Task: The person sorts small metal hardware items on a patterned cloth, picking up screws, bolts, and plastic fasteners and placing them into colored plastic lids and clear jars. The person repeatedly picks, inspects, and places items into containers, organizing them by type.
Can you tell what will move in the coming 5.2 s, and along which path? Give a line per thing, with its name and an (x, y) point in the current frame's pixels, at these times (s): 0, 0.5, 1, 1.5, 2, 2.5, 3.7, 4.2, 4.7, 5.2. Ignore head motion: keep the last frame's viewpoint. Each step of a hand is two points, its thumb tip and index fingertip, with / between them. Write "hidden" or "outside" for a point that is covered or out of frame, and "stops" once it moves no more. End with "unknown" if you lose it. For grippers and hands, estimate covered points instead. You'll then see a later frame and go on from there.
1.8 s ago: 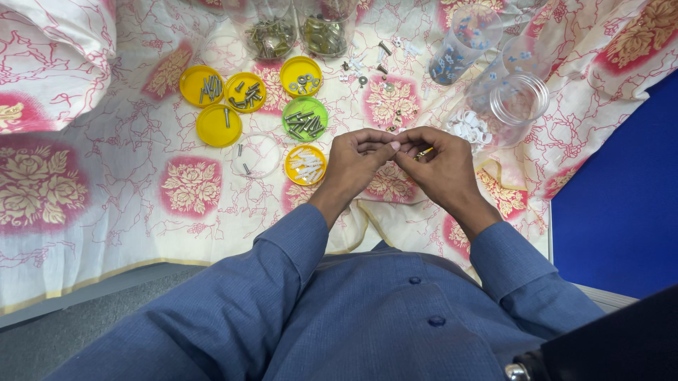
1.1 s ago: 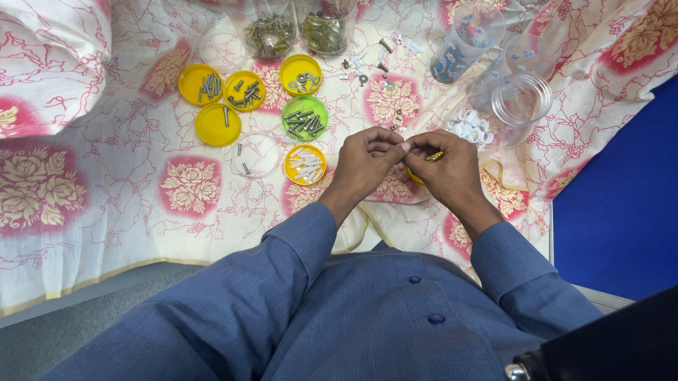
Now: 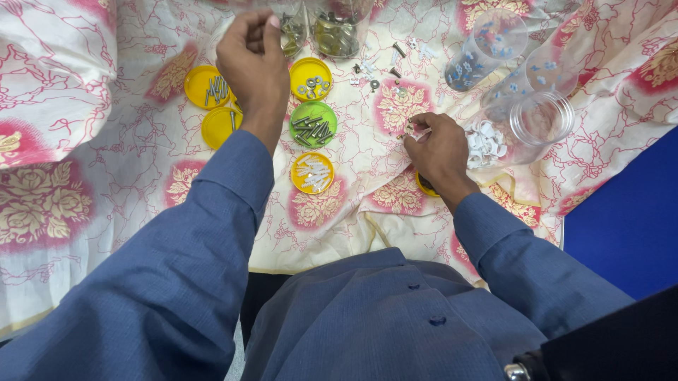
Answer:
small metal nut: hidden hidden (408, 130) (396, 143) (399, 158) (398, 165) (423, 162) (447, 164) hidden hidden
right hand: (407, 139)/(414, 123) (405, 136)/(409, 130) (406, 134)/(413, 130) (398, 149)/(403, 141) (402, 166)/(404, 154) (400, 171)/(401, 159) (423, 168)/(424, 158) (446, 169)/(451, 156) (457, 176)/(459, 166) (440, 175)/(445, 160)

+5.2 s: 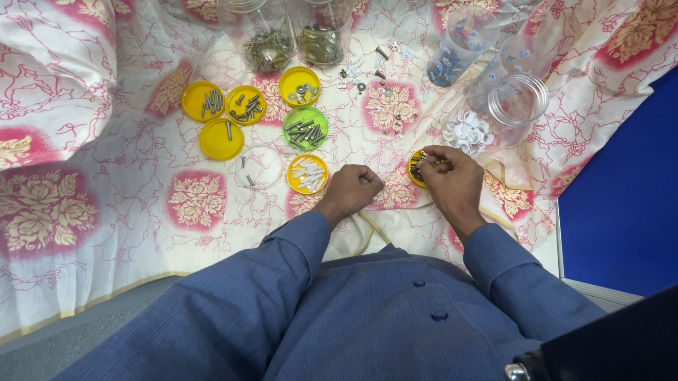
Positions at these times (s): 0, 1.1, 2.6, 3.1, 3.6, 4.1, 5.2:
thin pale fastener: hidden (399, 138) (481, 82) hidden hidden hidden hidden
left hand: (381, 185)/(376, 187) (377, 184)/(375, 190) (381, 187)/(377, 189) (379, 185)/(376, 192) (376, 183)/(372, 189) (378, 181)/(373, 188) (360, 157)/(360, 157)
right hand: (423, 163)/(427, 149) (401, 137)/(410, 136) (471, 74)/(478, 69) (398, 124)/(419, 93) (393, 119)/(412, 97) (399, 119)/(409, 104) (368, 164)/(368, 148)

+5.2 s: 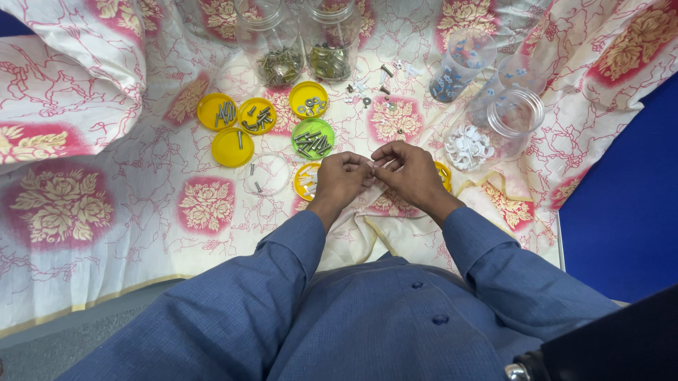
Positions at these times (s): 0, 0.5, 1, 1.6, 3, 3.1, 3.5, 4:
small white plastic fastener: (374, 166) (309, 176) (297, 186) (279, 190) hidden hidden hidden hidden
tiny metal fastener: hidden hidden hidden hidden (382, 152) (375, 154) (357, 168) (344, 175)
left hand: (368, 166)/(368, 166) (317, 173)/(310, 168) (299, 187)/(294, 181) (282, 190)/(276, 186) (311, 169)/(306, 164) (326, 169)/(321, 160) (354, 177)/(354, 166) (342, 177)/(339, 176)
right hand: (376, 172)/(377, 157) (374, 181)/(383, 143) (374, 185)/(382, 148) (375, 180)/(384, 144) (383, 156)/(386, 150) (377, 157)/(379, 151) (364, 165)/(363, 162) (353, 172)/(349, 171)

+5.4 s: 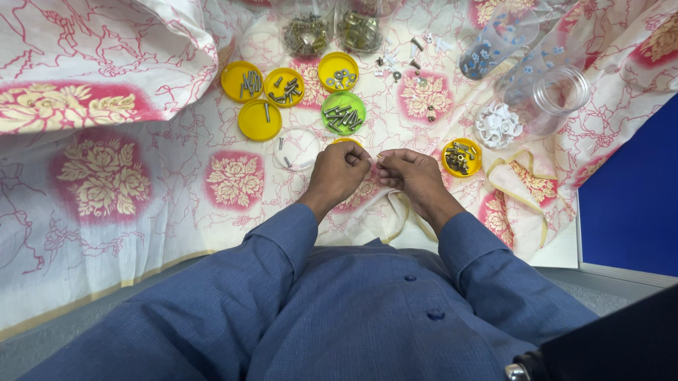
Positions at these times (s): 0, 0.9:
right hand: (387, 159)/(381, 158) (607, 26)/(615, 21)

